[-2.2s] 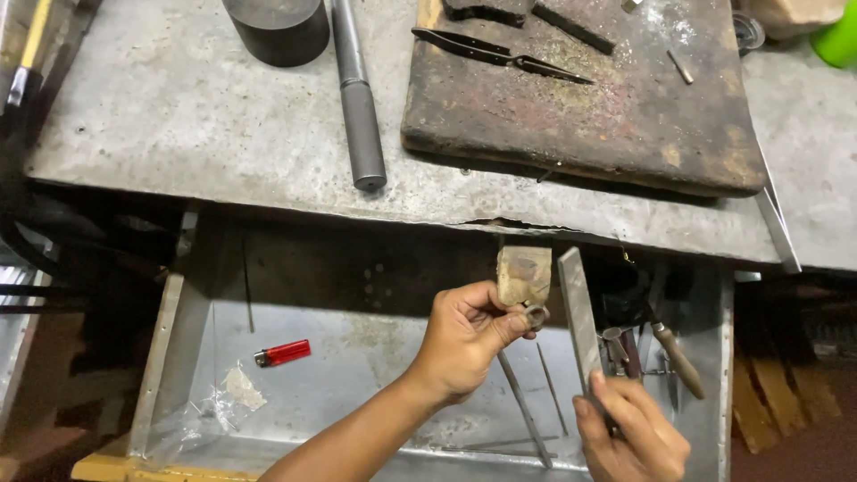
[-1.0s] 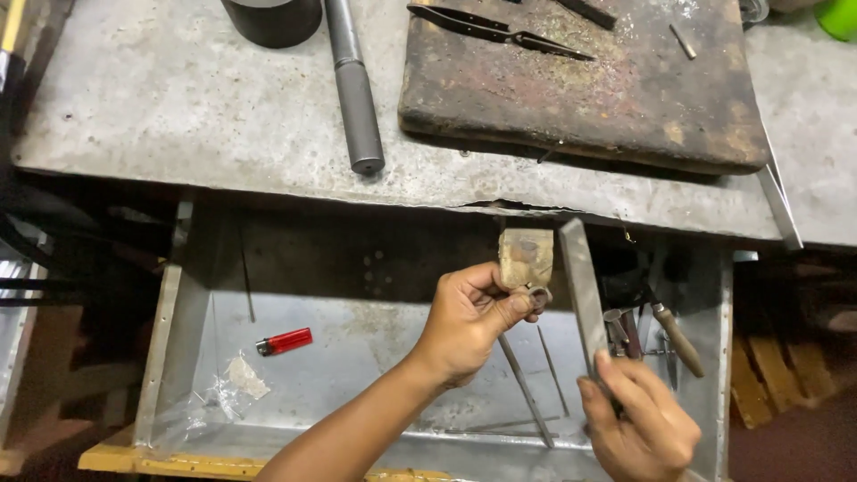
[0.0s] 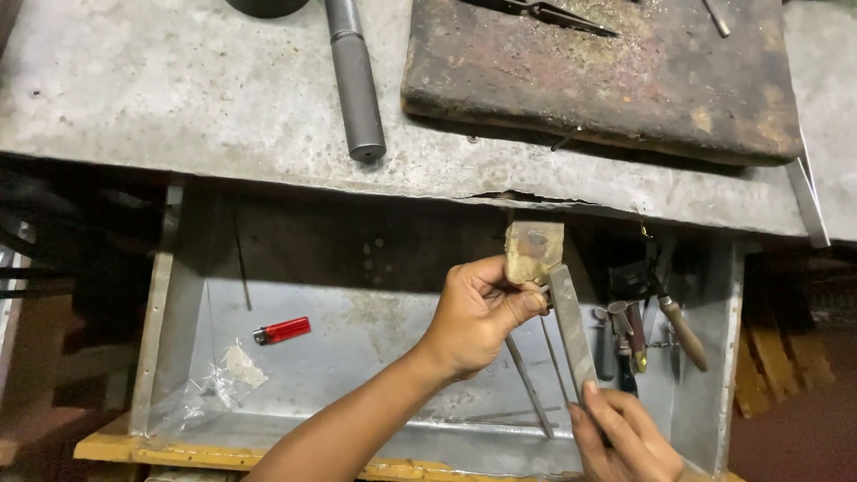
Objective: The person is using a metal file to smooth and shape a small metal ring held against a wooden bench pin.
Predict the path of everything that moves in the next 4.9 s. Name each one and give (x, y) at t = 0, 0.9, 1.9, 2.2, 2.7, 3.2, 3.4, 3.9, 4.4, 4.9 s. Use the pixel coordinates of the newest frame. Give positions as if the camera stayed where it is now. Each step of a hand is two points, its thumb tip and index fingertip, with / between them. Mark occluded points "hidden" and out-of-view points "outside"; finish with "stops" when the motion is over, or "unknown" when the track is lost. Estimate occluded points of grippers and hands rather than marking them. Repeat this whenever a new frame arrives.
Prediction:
large flat file: (576, 345) (619, 316) (589, 358) (574, 356) (590, 356) (569, 357) (566, 355) (564, 342) (580, 346) (612, 317)
left hand: (546, 298)/(538, 298) (544, 299)/(539, 288) (540, 300)/(546, 270) (539, 294)/(548, 283) (536, 288)/(549, 291) (536, 297)/(542, 286) (535, 298)/(540, 285) (542, 292)/(540, 281) (539, 291)/(542, 281) (540, 289)/(546, 275)
right hand: (572, 407)/(585, 383) (596, 377)/(615, 367) (576, 416)/(590, 391) (566, 415)/(581, 391) (587, 430)/(602, 392) (566, 415)/(583, 395) (565, 410)/(579, 391) (565, 400)/(577, 382) (576, 399)/(592, 382) (592, 379)/(609, 365)

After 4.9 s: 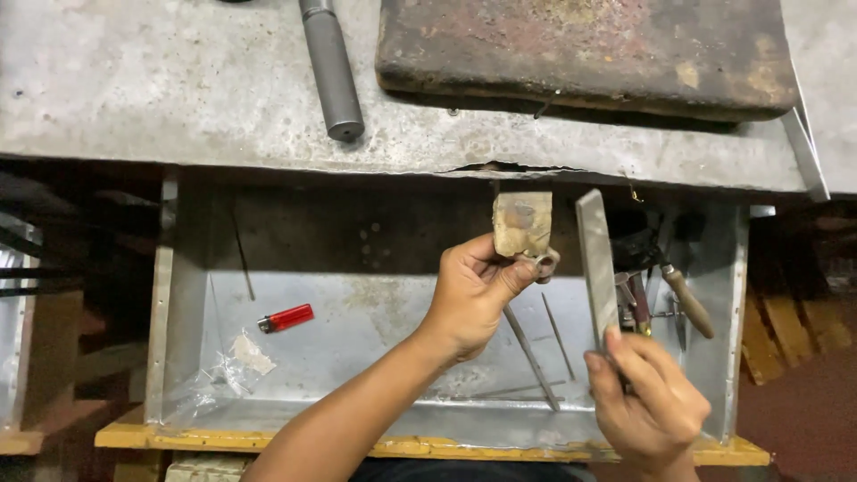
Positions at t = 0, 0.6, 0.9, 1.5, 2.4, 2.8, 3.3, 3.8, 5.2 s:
large flat file: (601, 281) (605, 287) (565, 300) (596, 304) (603, 302) stops
slim tapered file: (530, 356) (530, 356) (530, 356) (530, 356) (567, 308) (546, 265) (539, 244) stops
right hand: (594, 351)/(611, 337) (593, 352)/(608, 334) (581, 366)/(595, 343) (582, 338)/(598, 305) (576, 350)/(578, 322) (556, 306)/(556, 291) (554, 288)/(552, 273) (553, 288)/(555, 273) (550, 296)/(558, 270)

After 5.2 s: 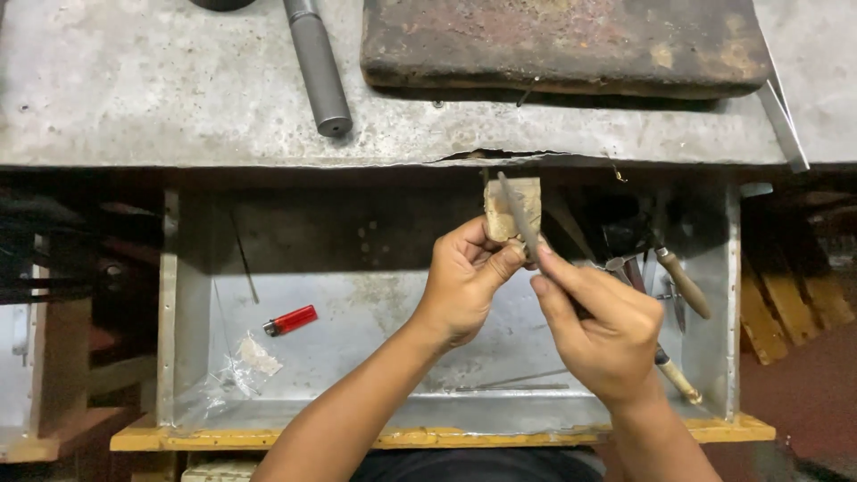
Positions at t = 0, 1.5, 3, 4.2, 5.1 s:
slim tapered file: (524, 225) (532, 239) (552, 281) (532, 285) (524, 261)
left hand: (523, 250)/(523, 242) (527, 250)/(537, 234) (513, 263)/(497, 265) (503, 257)/(503, 262) (509, 251)/(499, 257)
right hand: (540, 276)/(546, 250) (548, 289)/(554, 268) (561, 330)/(575, 294) (552, 345)/(554, 312) (542, 321)/(545, 295)

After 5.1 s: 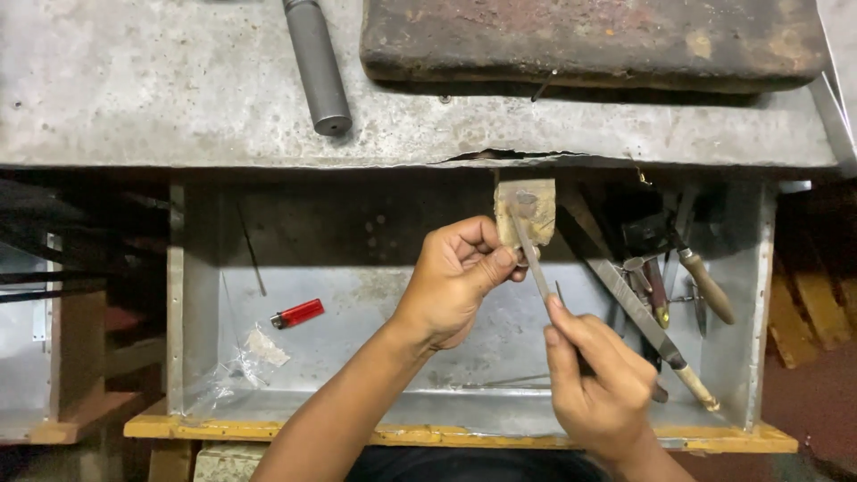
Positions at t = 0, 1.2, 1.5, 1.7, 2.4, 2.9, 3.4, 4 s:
large flat file: (633, 308) (633, 308) (633, 308) (633, 308) (618, 310) (577, 327) (467, 286) (487, 292)
slim tapered file: (534, 265) (554, 294) (512, 240) (567, 300) (545, 351) stops
left hand: (519, 253)/(508, 259) (518, 253)/(507, 263) (515, 252)/(507, 262) (515, 251)/(501, 264) (520, 254)/(528, 248) (526, 252)/(532, 247) (519, 250)/(515, 257) (518, 245)/(513, 255)
right hand: (551, 328)/(556, 300) (574, 356)/(577, 332) (540, 314)/(539, 281) (586, 340)/(575, 330) (625, 327)/(641, 302) (607, 393)/(626, 365) (568, 333)/(574, 309) (580, 330)/(587, 309)

